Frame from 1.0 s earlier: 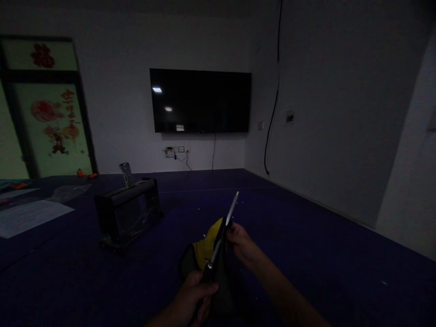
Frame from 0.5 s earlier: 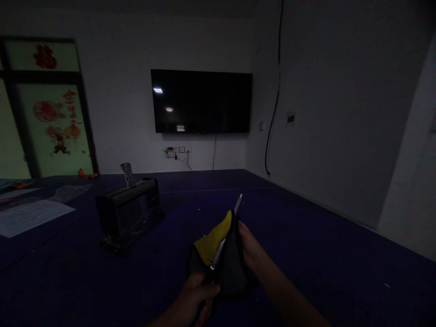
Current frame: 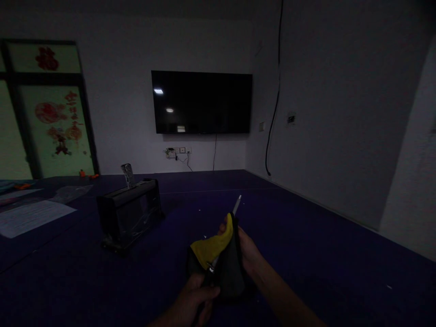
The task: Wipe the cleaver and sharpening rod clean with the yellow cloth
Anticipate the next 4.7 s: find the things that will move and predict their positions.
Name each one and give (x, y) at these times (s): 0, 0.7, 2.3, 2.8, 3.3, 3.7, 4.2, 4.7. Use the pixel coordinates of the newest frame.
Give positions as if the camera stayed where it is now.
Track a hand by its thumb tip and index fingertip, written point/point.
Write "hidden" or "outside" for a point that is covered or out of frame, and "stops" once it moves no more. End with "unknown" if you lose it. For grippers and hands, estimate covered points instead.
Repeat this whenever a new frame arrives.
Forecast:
sharpening rod with black handle: (217, 254) (218, 255) (226, 253) (223, 254) (231, 254) stops
yellow and grey cloth: (219, 255) (220, 255) (234, 247) (230, 250) (239, 246) (246, 243) hidden hidden
left hand: (218, 285)/(208, 310) (222, 285)/(215, 306) (225, 290)/(215, 308) (225, 288)/(216, 307) (229, 290)/(220, 307) (230, 293)/(220, 308) stops
right hand: (227, 222)/(223, 228) (228, 224)/(225, 229) (240, 215)/(236, 221) (236, 218)/(230, 225) unknown

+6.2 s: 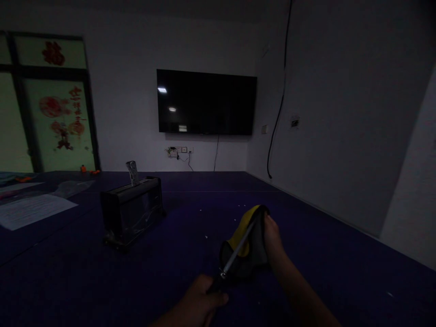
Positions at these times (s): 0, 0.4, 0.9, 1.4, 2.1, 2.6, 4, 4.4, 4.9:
sharpening rod with black handle: (234, 256) (228, 255) (218, 251) (211, 244) (212, 240) (207, 240) (198, 236) (200, 236) (204, 236)
yellow and grey cloth: (247, 244) (237, 249) (223, 254) (218, 270) (219, 282) (219, 283) (222, 288) (223, 279) (220, 285)
left hand: (229, 295)/(220, 308) (226, 290)/(218, 308) (221, 280)/(212, 304) (215, 274)/(215, 293) (208, 270)/(211, 277) (207, 268)/(211, 279) (205, 262)/(204, 275) (206, 262)/(207, 272) (205, 264)/(208, 273)
right hand: (258, 212)/(255, 218) (244, 216)/(236, 224) (224, 228)/(219, 233) (211, 250)/(205, 245) (204, 252)/(208, 252) (204, 254)/(205, 249) (203, 259)/(204, 264) (213, 244)/(212, 255) (204, 253)/(203, 263)

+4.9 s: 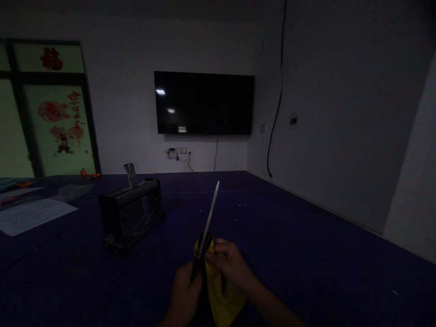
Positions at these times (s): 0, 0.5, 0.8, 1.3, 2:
sharpening rod with black handle: (204, 237) (215, 239) (220, 235) (222, 236) (218, 240)
yellow and grey cloth: (221, 286) (222, 285) (224, 272) (224, 260) (224, 267)
left hand: (206, 266)/(210, 274) (205, 273)/(209, 267) (208, 273)/(209, 256) (209, 265)/(202, 289) (213, 271)/(205, 268)
right hand: (204, 254)/(204, 264) (207, 247)/(206, 255) (217, 235)/(214, 243) (223, 233)/(222, 236) (220, 234)/(219, 239)

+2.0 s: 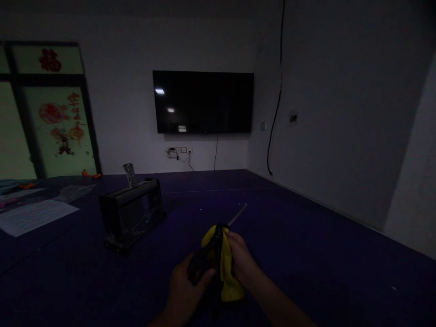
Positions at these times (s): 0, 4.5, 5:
sharpening rod with black handle: (217, 238) hidden (130, 168)
yellow and grey cloth: (223, 264) hidden (214, 281)

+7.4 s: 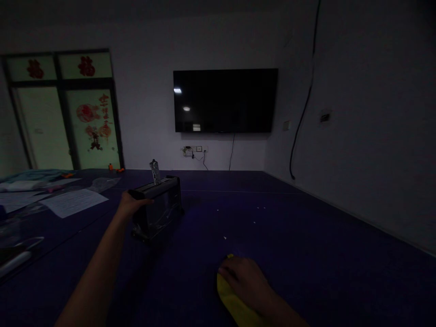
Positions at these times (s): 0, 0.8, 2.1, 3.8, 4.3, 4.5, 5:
sharpening rod with black handle: (155, 166) (159, 151) (223, 169) (314, 175) stops
yellow and grey cloth: (235, 298) (249, 298) stops
black knife holder with cleaver: (157, 207) (168, 197) (228, 217) (314, 220) (314, 222) (314, 221) (320, 218)
left hand: (154, 200)/(141, 194) (155, 190)/(140, 180) (203, 210)/(189, 180) (208, 207)/(216, 213) (213, 211)/(226, 220) (219, 220)/(225, 220) (213, 240)/(214, 232)
right hand: (221, 269)/(222, 279) (232, 244)/(228, 228) (255, 211)/(250, 181) (323, 211)/(353, 203) (324, 210)/(352, 202) (322, 211)/(353, 201) (338, 173)/(370, 161)

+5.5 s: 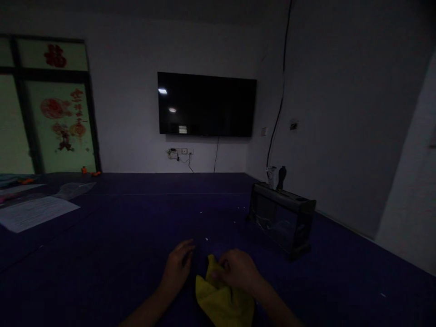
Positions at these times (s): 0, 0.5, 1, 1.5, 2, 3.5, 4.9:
yellow and grey cloth: (224, 294) (264, 246) (299, 227) (268, 248) (271, 251) stops
left hand: (193, 254)/(198, 249) (194, 254)/(200, 251) (193, 254)/(199, 252) (194, 255)/(200, 253) (206, 276)/(215, 257) (205, 283)/(218, 271) (214, 287)/(219, 273)
right hand: (215, 271)/(219, 268) (273, 225)/(276, 229) (281, 230)/(281, 232) (261, 231)/(256, 226) (216, 226)/(196, 234) (218, 232)/(194, 241) (215, 234)/(192, 245)

